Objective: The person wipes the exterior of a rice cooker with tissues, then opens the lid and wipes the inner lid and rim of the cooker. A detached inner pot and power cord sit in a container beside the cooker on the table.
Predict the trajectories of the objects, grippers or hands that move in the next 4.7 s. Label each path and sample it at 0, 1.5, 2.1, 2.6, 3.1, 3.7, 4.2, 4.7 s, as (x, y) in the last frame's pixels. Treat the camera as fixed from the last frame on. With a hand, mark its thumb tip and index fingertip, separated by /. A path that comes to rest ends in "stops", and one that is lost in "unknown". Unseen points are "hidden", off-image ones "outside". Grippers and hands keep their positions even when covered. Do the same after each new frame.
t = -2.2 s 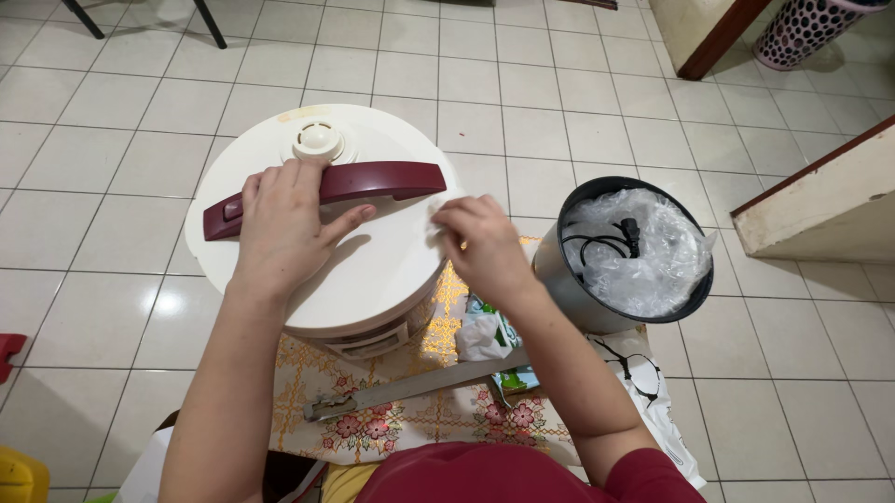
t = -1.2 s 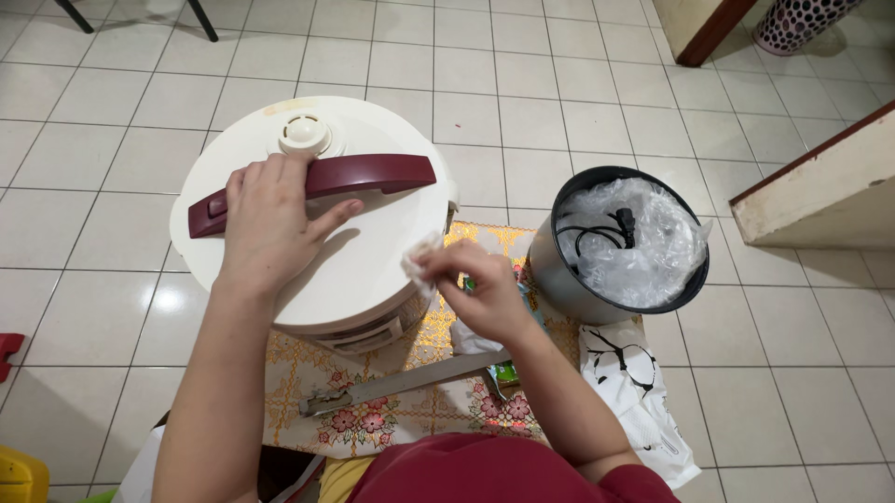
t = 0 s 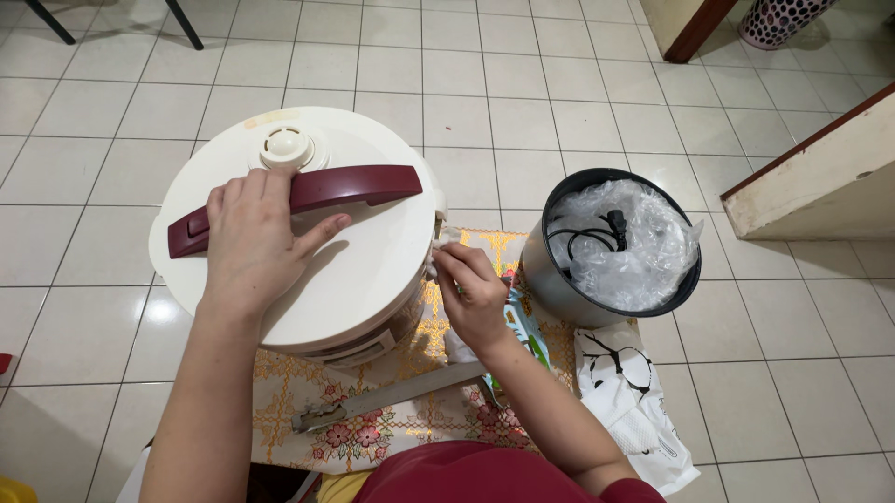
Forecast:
small crumpled soiled tissue: (434, 263) (446, 233) (442, 247) (449, 305) (353, 398) (320, 357) (464, 278) (456, 260)
left hand: (349, 222)/(296, 159) (351, 228)/(298, 167) (348, 226)/(295, 157) (275, 326)/(260, 328) (357, 417)/(345, 396) (338, 365)/(328, 358) (474, 317)/(478, 294) (475, 292)/(477, 269)
right hand: (438, 257)/(436, 243) (448, 226)/(447, 218) (442, 245)/(442, 240) (455, 310)/(456, 301) (368, 405)/(368, 393) (414, 267)/(394, 257) (529, 296)/(519, 278) (508, 322)/(500, 295)

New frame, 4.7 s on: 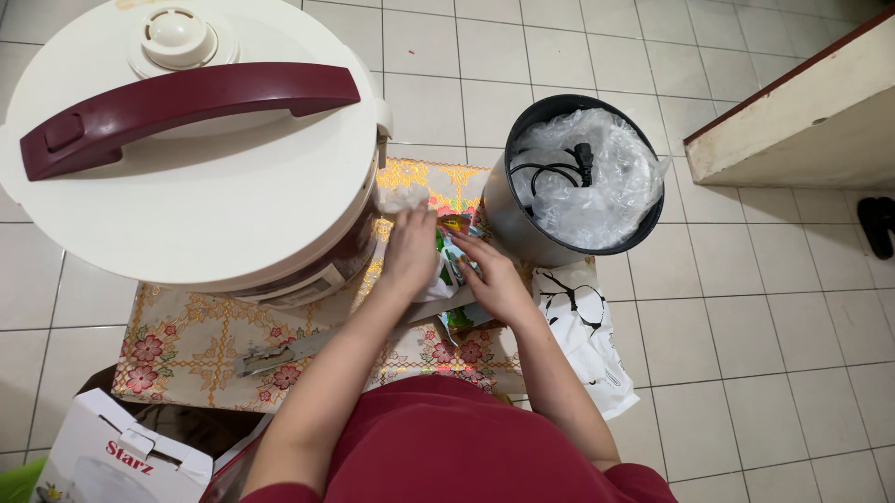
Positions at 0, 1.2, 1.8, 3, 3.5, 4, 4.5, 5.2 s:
small crumpled soiled tissue: (407, 200) (401, 224) stops
larger white tissue: (439, 284) (437, 296) (344, 109) (177, 237) (96, 233) (18, 112) (45, 120) (84, 266)
left hand: (427, 234)/(430, 210) (411, 316)/(443, 266) (473, 207)/(376, 117) (341, 331)/(219, 250) (248, 305)/(122, 241) (57, 163)/(51, 109) outside/(83, 119) (251, 329)/(86, 266)
right hand: (459, 265)/(451, 237) (449, 276)/(444, 267) (441, 265)/(434, 252) (353, 263)/(339, 204) (353, 248)/(335, 210) stops

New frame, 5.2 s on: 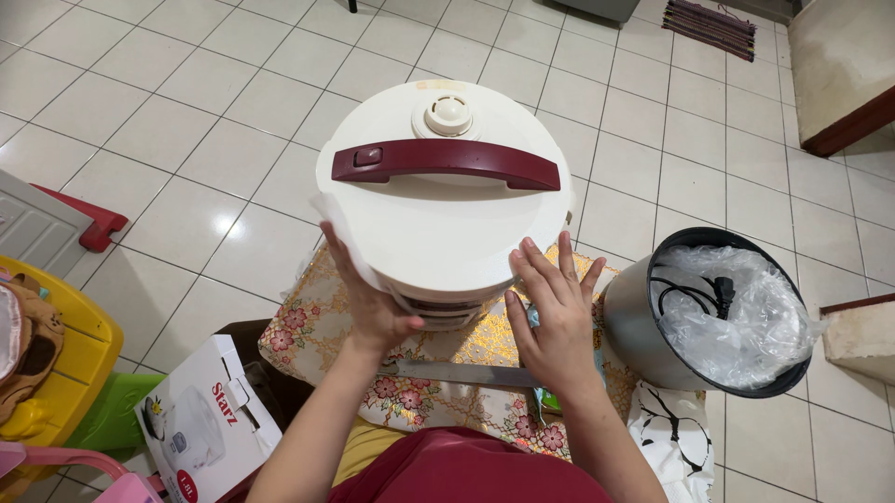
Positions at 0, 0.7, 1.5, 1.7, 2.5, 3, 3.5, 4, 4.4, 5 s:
larger white tissue: (343, 235) (497, 259) (546, 215) (538, 230) (579, 329) (601, 317) (601, 289) (582, 252) (559, 171) (564, 187)
left hand: (421, 324)/(336, 235) (527, 321)/(515, 274) (528, 279)/(546, 236) (522, 295)/(533, 257) (590, 298)/(584, 302) (593, 323)/(594, 296) (590, 328)/(602, 302) (567, 321)/(572, 262) (486, 244)/(466, 184) (513, 170)/(464, 150)
right hand: (510, 293)/(514, 253) (542, 292)/(535, 240) (607, 314)/(593, 271) (603, 318)/(590, 276) (601, 308)/(580, 292) (604, 296)/(591, 293) (621, 295)/(607, 272) (594, 267)/(594, 248) (550, 203)/(547, 175) (566, 207)/(568, 184)

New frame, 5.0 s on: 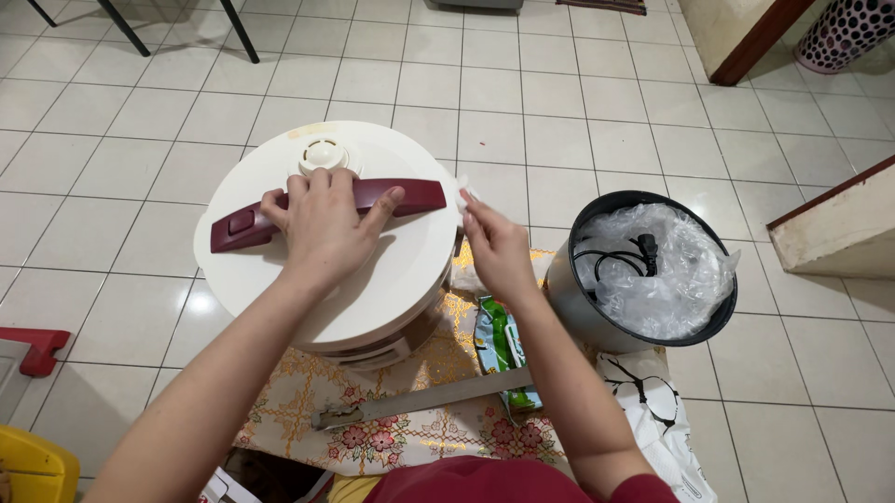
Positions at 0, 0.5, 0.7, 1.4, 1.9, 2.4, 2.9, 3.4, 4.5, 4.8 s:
larger white tissue: (461, 194) (435, 174) (424, 166) (441, 183) (456, 252) (445, 210) (449, 262) (450, 313) (463, 326) (553, 300)
left hand: (399, 197)/(352, 189) (379, 235)/(357, 211) (377, 238)/(356, 212) (377, 235)/(356, 208) (372, 231)/(352, 206) (364, 233)/(347, 207) (366, 252)/(352, 210) (389, 257)/(373, 203) (417, 227)/(394, 187) (499, 408)/(501, 385)
right hand: (468, 213)/(465, 189) (448, 195)/(436, 171) (442, 187)/(425, 170) (472, 214)/(440, 192) (480, 273)/(459, 260) (467, 233)/(443, 214) (460, 275)/(445, 262) (445, 349)/(452, 310) (461, 349)/(460, 320) (573, 319)/(563, 303)

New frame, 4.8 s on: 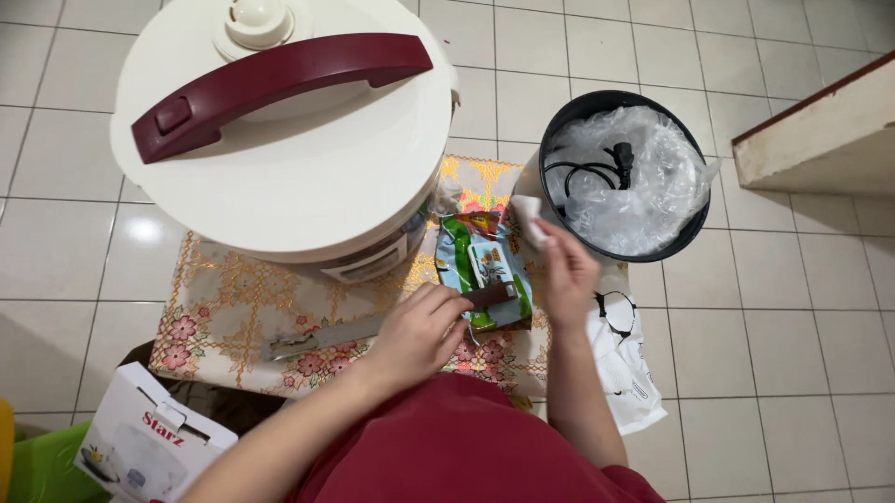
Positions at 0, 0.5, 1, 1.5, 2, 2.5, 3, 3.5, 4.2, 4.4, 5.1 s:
larger white tissue: (529, 218) (545, 242) (520, 256) (494, 271) stops
long red and silver metal trim strip: (392, 323) (396, 319) (455, 286) (188, 274) (229, 292) (338, 297) (363, 267) (397, 288) (380, 250) (350, 245) (342, 227)
left hand: (467, 327)/(470, 304) (441, 310)/(447, 296) (456, 316)/(464, 276) (167, 320)/(152, 260) (193, 324)/(185, 295) (258, 332)/(270, 306) (276, 320)/(260, 293) (325, 322)/(305, 294) (284, 288)/(273, 257) (265, 271)/(237, 237) (208, 246)/(179, 223)
right hand: (548, 238)/(538, 222) (567, 258)/(556, 246) (492, 278)/(492, 265) (454, 333)/(430, 316) (449, 290)/(427, 279) (466, 243)/(448, 246) (451, 223)/(499, 181) (461, 204)/(462, 147) (443, 177)/(462, 120) (395, 211)/(459, 115) (322, 236)/(312, 213)

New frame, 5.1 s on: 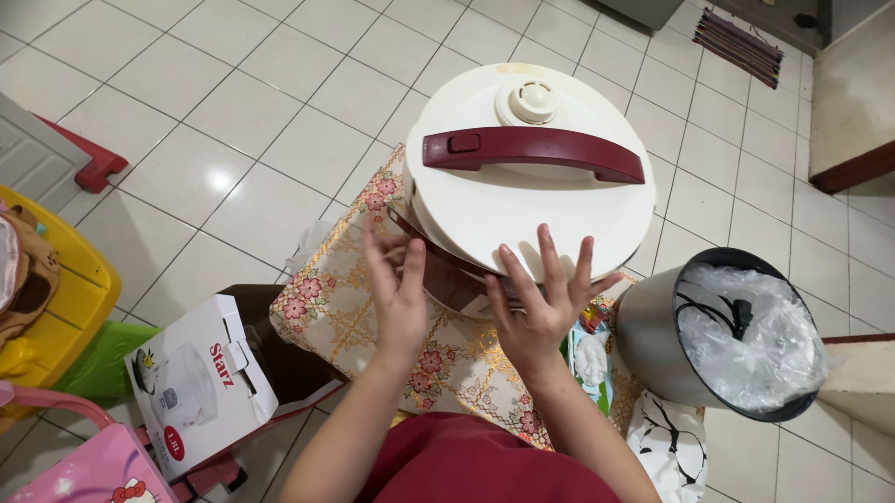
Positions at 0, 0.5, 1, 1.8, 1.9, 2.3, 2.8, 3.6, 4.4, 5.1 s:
long red and silver metal trim strip: (475, 270) (477, 275) (487, 280) (508, 292) (511, 296) (509, 298) (515, 321) (516, 330) (509, 300) (515, 301)
left hand: (415, 244)/(381, 215) (458, 250)/(416, 205) (486, 275)/(419, 201) (498, 301)/(405, 218) (498, 301)/(405, 219) (496, 301)/(401, 226) (511, 337)/(450, 287) (515, 346)/(467, 312) (500, 306)/(403, 217) (488, 294)/(412, 205)
right hand: (490, 273)/(497, 253) (495, 276)/(505, 252) (496, 277)/(506, 254) (585, 296)/(654, 225) (571, 298)/(649, 230) (548, 305)/(643, 235) (587, 315)/(631, 258) (629, 252)/(644, 230) (623, 257)/(632, 223) (628, 273)/(642, 234)

